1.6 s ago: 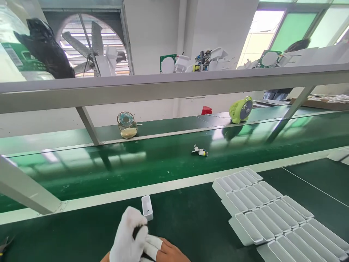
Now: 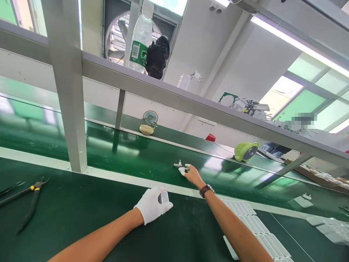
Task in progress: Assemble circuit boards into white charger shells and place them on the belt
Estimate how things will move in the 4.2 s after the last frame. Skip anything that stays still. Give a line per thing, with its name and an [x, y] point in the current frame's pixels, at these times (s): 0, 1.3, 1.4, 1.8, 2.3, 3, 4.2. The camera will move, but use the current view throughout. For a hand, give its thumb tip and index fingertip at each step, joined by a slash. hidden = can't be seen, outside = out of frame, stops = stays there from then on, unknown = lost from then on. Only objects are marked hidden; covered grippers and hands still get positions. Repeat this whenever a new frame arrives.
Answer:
white charger shell: [164, 198] [163, 207] [164, 209] [167, 214] [167, 217] [167, 217] [165, 212]
circuit board with white plug: [182, 167] [190, 215] [193, 214] [198, 213] [189, 217] [185, 217] [184, 214]
left hand: [170, 203]/[166, 191] [165, 218]/[163, 198] [164, 221]/[164, 200] [165, 224]/[170, 200] [167, 224]/[174, 203] [169, 220]/[175, 205] [162, 214]/[169, 206]
right hand: [181, 168]/[183, 165] [189, 223]/[184, 204] [191, 221]/[187, 203] [193, 223]/[194, 203] [187, 229]/[187, 210] [185, 230]/[184, 211] [191, 222]/[186, 212]

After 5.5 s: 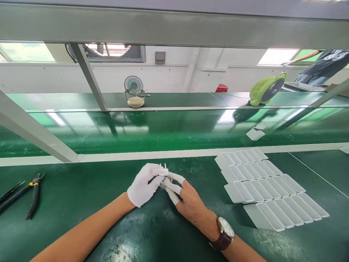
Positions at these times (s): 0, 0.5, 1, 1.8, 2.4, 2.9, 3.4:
white charger shell: [164, 183] [161, 184] [146, 184] [154, 181] [164, 181] [161, 180] [166, 181]
circuit board with white plug: [165, 175] [162, 175] [145, 176] [154, 177] [167, 173] [163, 173] [168, 177]
left hand: [160, 175]/[165, 173] [155, 167]/[158, 164] [151, 164]/[157, 162] [156, 168]/[158, 171] [168, 191]/[166, 168] [167, 188]/[165, 166] [165, 181]/[159, 179]
right hand: [171, 187]/[162, 179] [169, 186]/[161, 176] [170, 184]/[163, 177] [166, 186]/[161, 175] [173, 173]/[166, 172] [171, 173]/[164, 173] [172, 183]/[166, 176]

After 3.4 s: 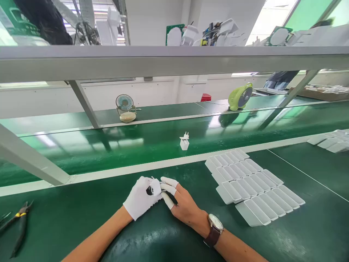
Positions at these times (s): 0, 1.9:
white charger shell: [155, 188] [102, 166]
circuit board with white plug: [155, 184] [95, 163]
left hand: [160, 191]/[154, 190] [204, 186]/[199, 189]

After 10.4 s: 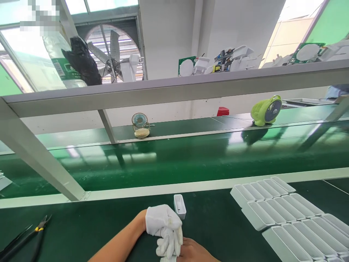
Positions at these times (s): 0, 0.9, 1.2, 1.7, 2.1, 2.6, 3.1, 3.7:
white charger shell: [179, 206] [179, 206] [179, 206] [186, 208] [203, 217] [202, 207] [176, 202] [180, 203]
left hand: [180, 227]/[173, 228] [162, 201]/[162, 195] [162, 204]/[162, 193] [189, 223]/[187, 196] [199, 240]/[202, 193] [202, 228]/[205, 198] [176, 216]/[174, 196] [174, 218]/[175, 218]

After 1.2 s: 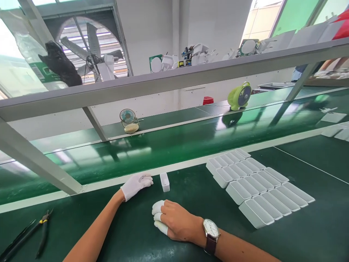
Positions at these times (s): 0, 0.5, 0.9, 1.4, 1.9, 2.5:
white charger shell: [165, 182] [171, 182] [184, 186] [184, 180] [164, 180] [165, 179]
left hand: [151, 182]/[152, 175] [174, 193]/[172, 174] [182, 202]/[185, 170] [184, 195]/[186, 173] [165, 191]/[162, 176] [160, 190]/[162, 190]

